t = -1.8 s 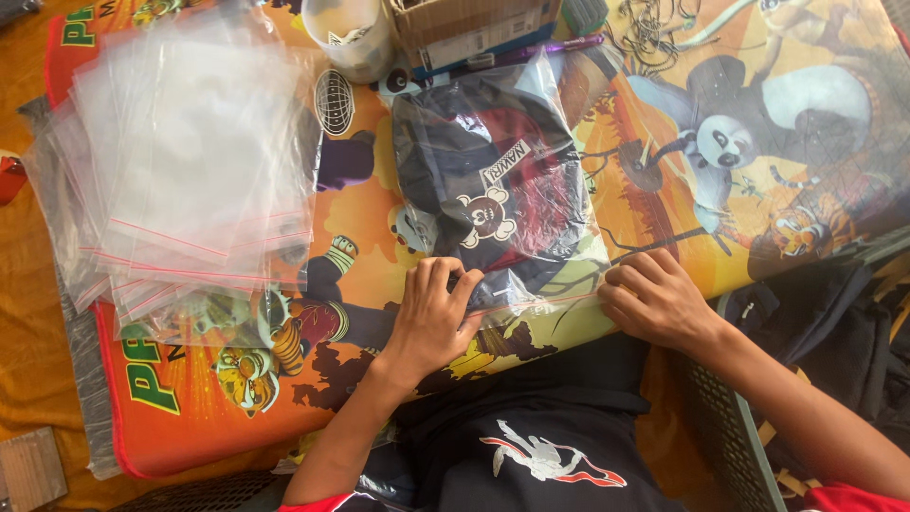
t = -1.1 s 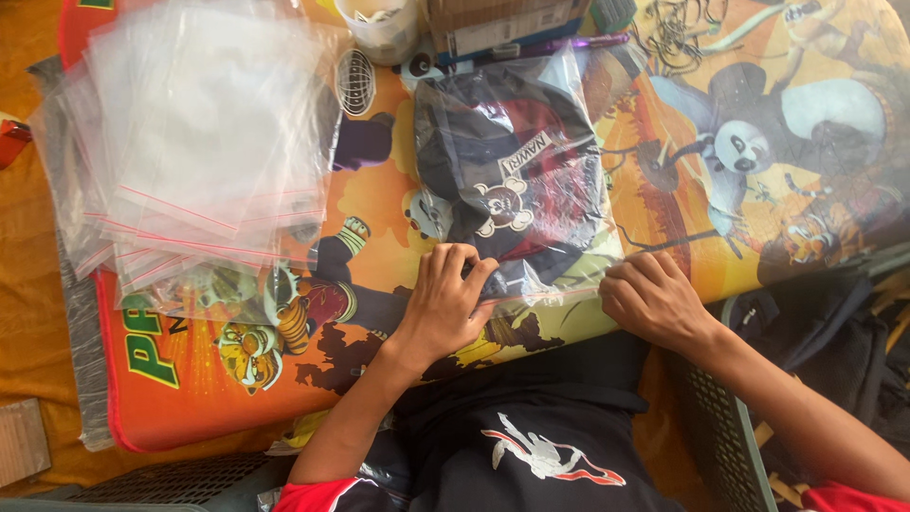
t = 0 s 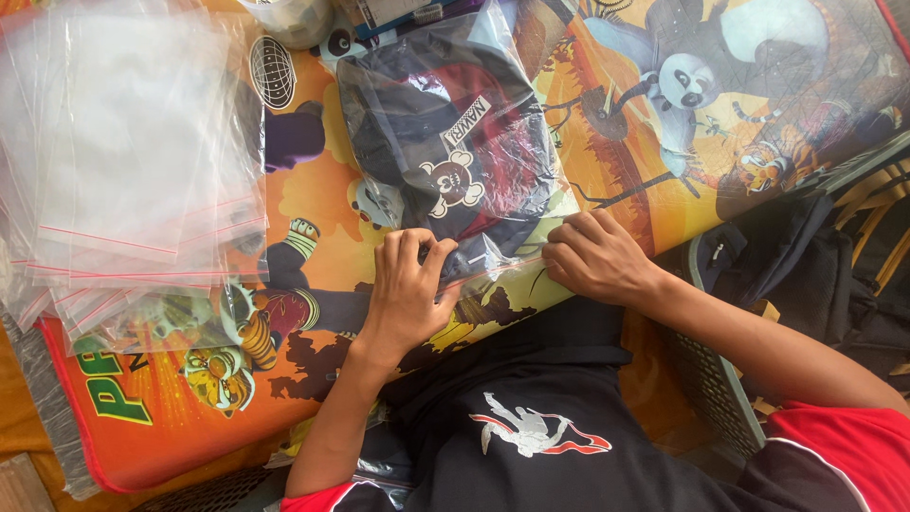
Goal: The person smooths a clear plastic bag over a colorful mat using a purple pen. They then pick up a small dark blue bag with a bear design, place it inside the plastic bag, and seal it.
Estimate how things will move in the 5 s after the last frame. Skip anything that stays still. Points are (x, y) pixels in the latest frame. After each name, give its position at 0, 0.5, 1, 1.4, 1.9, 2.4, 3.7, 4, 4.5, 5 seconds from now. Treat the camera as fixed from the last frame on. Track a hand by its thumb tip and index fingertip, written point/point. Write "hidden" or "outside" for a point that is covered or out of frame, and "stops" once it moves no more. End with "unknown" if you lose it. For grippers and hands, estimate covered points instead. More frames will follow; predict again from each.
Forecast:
right hand: (547, 252)/(548, 249) (535, 257)/(538, 256) (528, 260)/(533, 260) (524, 260)/(526, 260) (532, 259)/(533, 258) (536, 259)/(540, 258) (512, 262)/(516, 261) (512, 264)/(518, 264) (505, 267)/(513, 265) (501, 267)/(505, 267)

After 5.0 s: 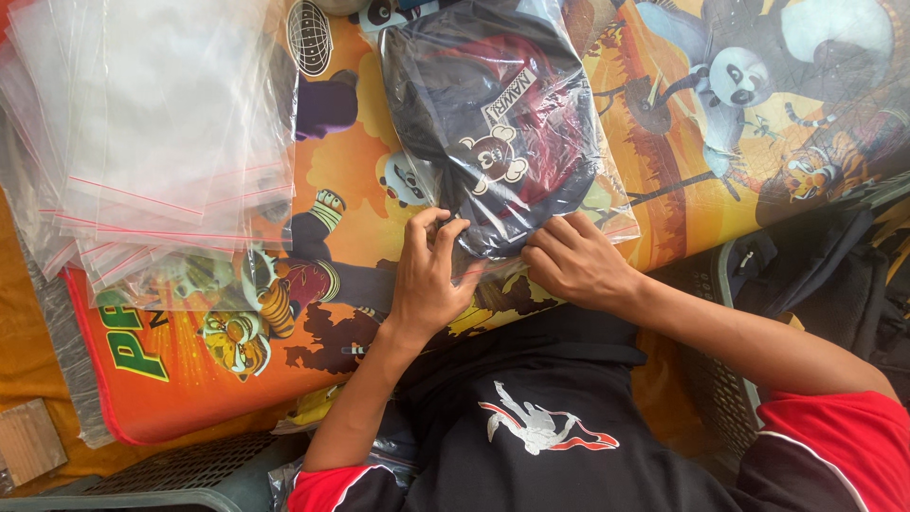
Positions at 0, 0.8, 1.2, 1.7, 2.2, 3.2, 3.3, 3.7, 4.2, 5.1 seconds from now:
clear zip bag containing dark blue bear pouch: (495, 121) (492, 123) (492, 123) (491, 126) (491, 129) (494, 130) (495, 129) (494, 127) (492, 129) (491, 141)
left hand: (482, 260)/(468, 221) (478, 262)/(468, 220) (479, 262)/(467, 220) (449, 269)/(454, 231) (457, 273)/(458, 233) (457, 281)/(458, 235) (457, 281)/(458, 235) (457, 280)/(456, 235) (454, 282)/(453, 235) (454, 287)/(452, 240)
right hand: (529, 253)/(533, 254) (512, 258)/(519, 259) (508, 258)/(519, 259) (503, 263)/(515, 263) (497, 265)/(508, 267) (495, 262)/(506, 265) (494, 264)/(503, 266) (490, 268)/(498, 268) (485, 270)/(490, 268) (468, 276)/(482, 277)

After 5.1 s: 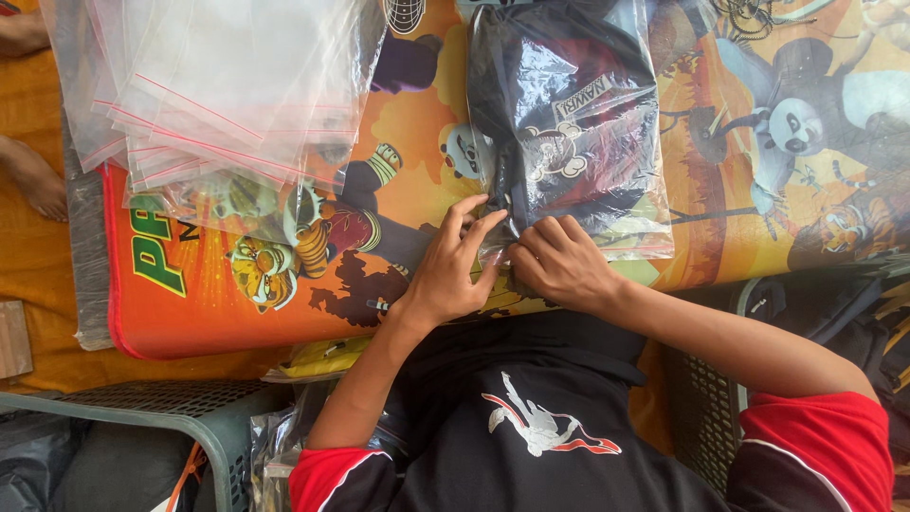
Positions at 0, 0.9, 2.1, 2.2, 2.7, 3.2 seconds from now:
clear zip bag containing dark blue bear pouch: (569, 125) (571, 124) (554, 152) (557, 157) (623, 157) (605, 174)
left hand: (495, 259)/(507, 212) (479, 258)/(505, 213) (543, 233)/(545, 164) (550, 229)/(560, 164) (613, 227)/(641, 188) (563, 227)/(578, 185)
right hand: (514, 250)/(526, 255) (505, 251)/(513, 254) (602, 78)/(638, 70) (624, 88)/(655, 89) (697, 157)/(722, 136) (650, 154)/(648, 93)

